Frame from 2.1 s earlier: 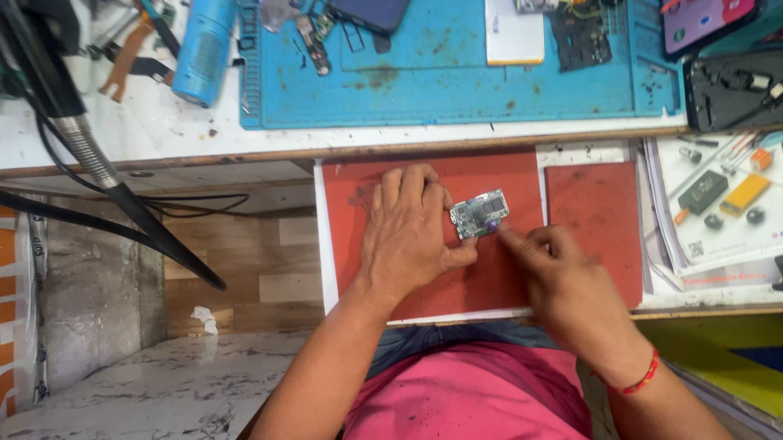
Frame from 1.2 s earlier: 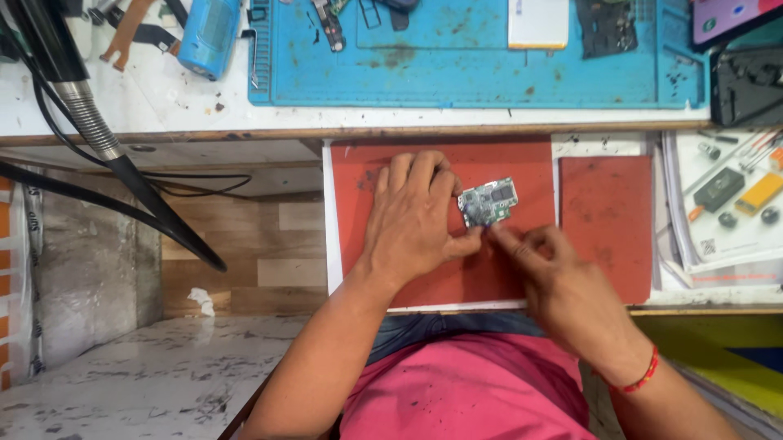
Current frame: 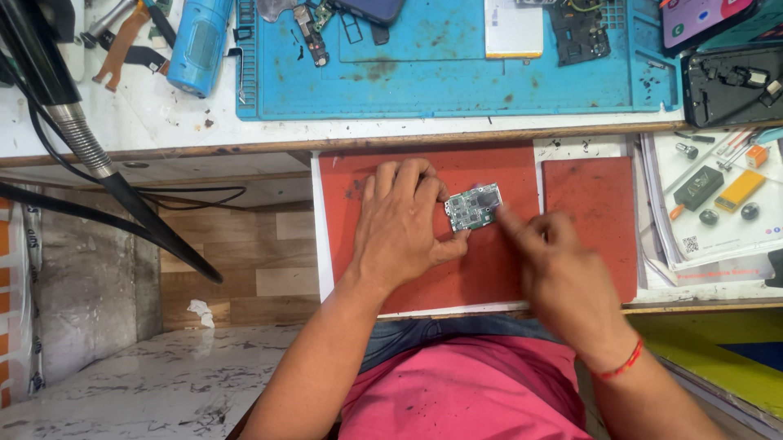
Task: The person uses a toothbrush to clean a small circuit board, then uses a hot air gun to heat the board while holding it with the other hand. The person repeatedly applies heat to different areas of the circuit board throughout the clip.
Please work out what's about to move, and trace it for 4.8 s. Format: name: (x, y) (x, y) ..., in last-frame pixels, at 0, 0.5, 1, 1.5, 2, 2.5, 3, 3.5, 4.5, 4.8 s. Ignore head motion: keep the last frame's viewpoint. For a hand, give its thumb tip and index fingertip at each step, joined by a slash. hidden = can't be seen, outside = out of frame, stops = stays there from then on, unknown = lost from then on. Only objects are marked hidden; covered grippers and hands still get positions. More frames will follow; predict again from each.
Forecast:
purple toothbrush: (494, 207) (504, 193) (491, 214) (475, 227) (496, 222) (499, 193) (500, 192) (497, 204) (462, 224) (484, 212)
left hand: (461, 235)/(438, 201) (461, 233)/(438, 198) (460, 234)/(439, 198) (462, 235)/(441, 197) (468, 233)/(454, 199) (459, 224)/(448, 184) (466, 234)/(440, 197) (467, 240)/(441, 198) (459, 244)/(441, 204) (463, 239)/(444, 198)
right hand: (527, 254)/(501, 213) (534, 249)/(511, 205) (536, 270)/(500, 221) (525, 276)/(489, 230) (528, 265)/(505, 221) (534, 243)/(506, 204) (529, 245)/(506, 199) (534, 254)/(503, 210) (514, 266)/(472, 223) (529, 259)/(495, 216)

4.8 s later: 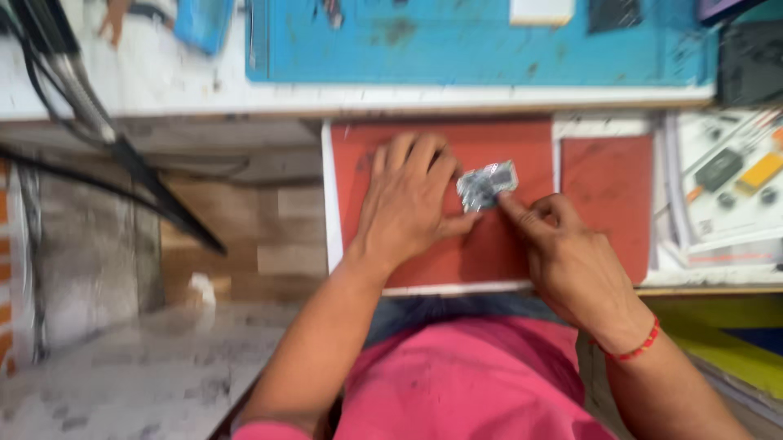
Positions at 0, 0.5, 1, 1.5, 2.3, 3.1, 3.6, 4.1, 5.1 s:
purple toothbrush: (494, 192) (502, 176) (495, 170) (471, 178) (474, 204) (487, 174) (491, 197) (481, 205) (490, 183)
right hand: (538, 240)/(506, 195) (535, 226)/(512, 188) (528, 226)/(503, 181) (517, 238)/(487, 189) (524, 250)/(489, 206) (524, 226)/(499, 183) (540, 255)/(500, 198) (529, 250)/(494, 202) (522, 231)/(501, 191)

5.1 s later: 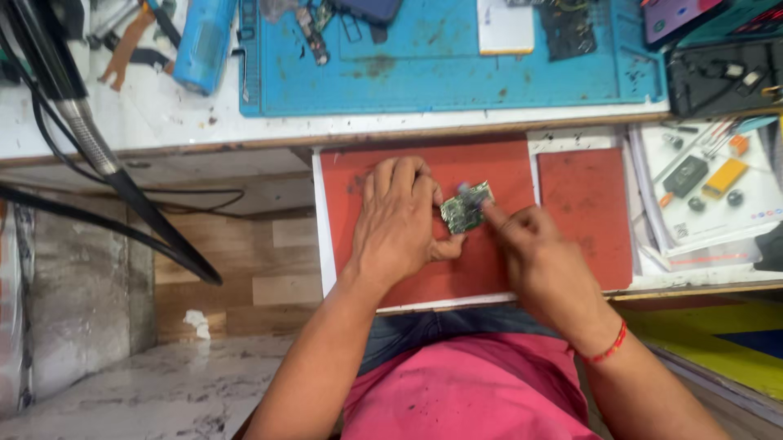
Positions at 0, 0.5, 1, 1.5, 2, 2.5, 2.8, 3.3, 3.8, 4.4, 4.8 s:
purple toothbrush: (476, 200) (485, 189) (483, 201) (466, 206) (456, 187) (472, 206) (464, 219) (486, 217) (496, 184) (459, 225) (496, 190)
left hand: (453, 239)/(434, 197) (454, 240)/(432, 200) (454, 243)/(434, 204) (454, 231)/(450, 183) (453, 228)/(449, 180) (453, 225)/(446, 189) (456, 231)/(439, 189) (456, 225)/(441, 194) (454, 228)/(434, 187) (453, 238)/(435, 195) (453, 237)/(433, 195)
right hand: (510, 245)/(487, 208) (512, 235)/(493, 198) (520, 250)/(494, 213) (513, 253)/(474, 214) (504, 242)/(473, 198) (523, 250)/(485, 211) (517, 259)/(477, 220) (532, 263)/(499, 218) (529, 233)/(505, 195) (508, 261)/(474, 224) (532, 242)/(501, 197)

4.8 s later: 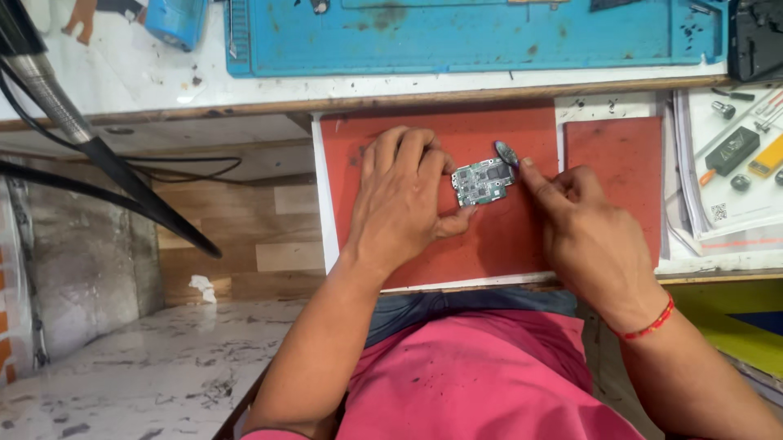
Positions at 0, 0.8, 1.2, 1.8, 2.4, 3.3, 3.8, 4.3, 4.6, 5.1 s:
purple toothbrush: (514, 161) (464, 200) (507, 160) (472, 203) (508, 164) (487, 190) (489, 162) (482, 167) (472, 191) (481, 194)
right hand: (550, 218)/(519, 169) (522, 236)/(478, 197) (540, 214)/(514, 166) (531, 242)/(487, 194) (540, 222)/(515, 176) (530, 238)/(493, 192) (526, 210)/(499, 169) (523, 213)/(491, 172) (527, 236)/(486, 193) (535, 242)/(496, 196)

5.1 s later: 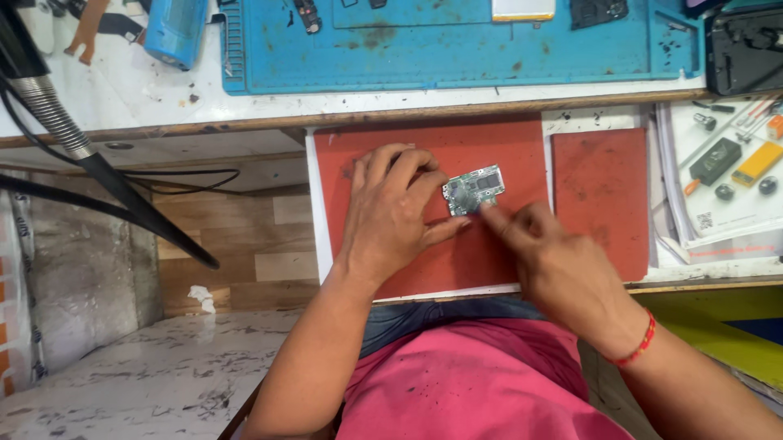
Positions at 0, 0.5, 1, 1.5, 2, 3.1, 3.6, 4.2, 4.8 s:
purple toothbrush: (475, 204) (472, 210) (467, 212) (576, 162) (616, 150) (617, 236) stops
black hot air gun with hose: (15, 43) (15, 43) (15, 43) (15, 43) (38, 34) (390, 262) (356, 237) (371, 235) (361, 243)
left hand: (463, 226)/(443, 181) (461, 223)/(443, 182) (458, 225)/(443, 181) (468, 216)/(448, 171) (80, 34)/(63, 40) (439, 250)/(441, 220) (400, 211)/(403, 189) (420, 221)/(407, 190) (401, 208)/(385, 182)
right hand: (528, 250)/(489, 206) (520, 244)/(481, 203) (522, 254)/(476, 206) (587, 193)/(584, 166) (620, 184)/(625, 163) (445, 255)/(461, 199) (522, 194)/(491, 156) (505, 196)/(486, 161) (504, 188)/(484, 153)

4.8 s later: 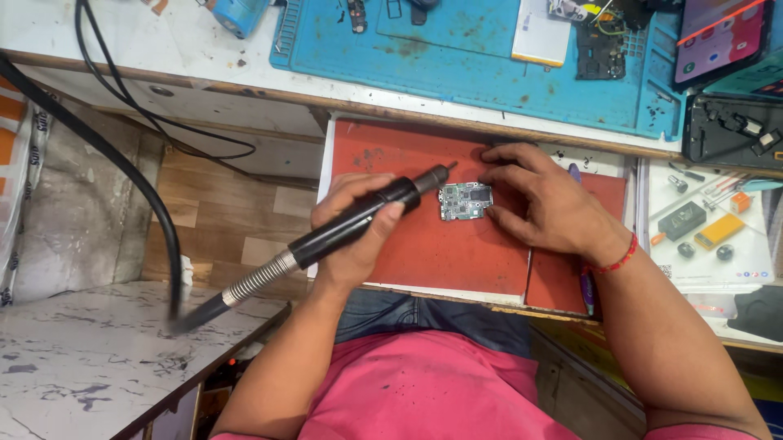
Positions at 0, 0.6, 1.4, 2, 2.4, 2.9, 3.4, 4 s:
black hot air gun with hose: (357, 221) (373, 240) (362, 226) (377, 240) (383, 242) (381, 241) (375, 236) (365, 232)
left hand: (399, 205)/(389, 181) (418, 231)/(412, 205) (406, 211)/(398, 188) (421, 236)/(411, 205) (430, 241)/(419, 210) (426, 235)/(413, 205) (419, 229)/(408, 201) (410, 226)/(401, 204)

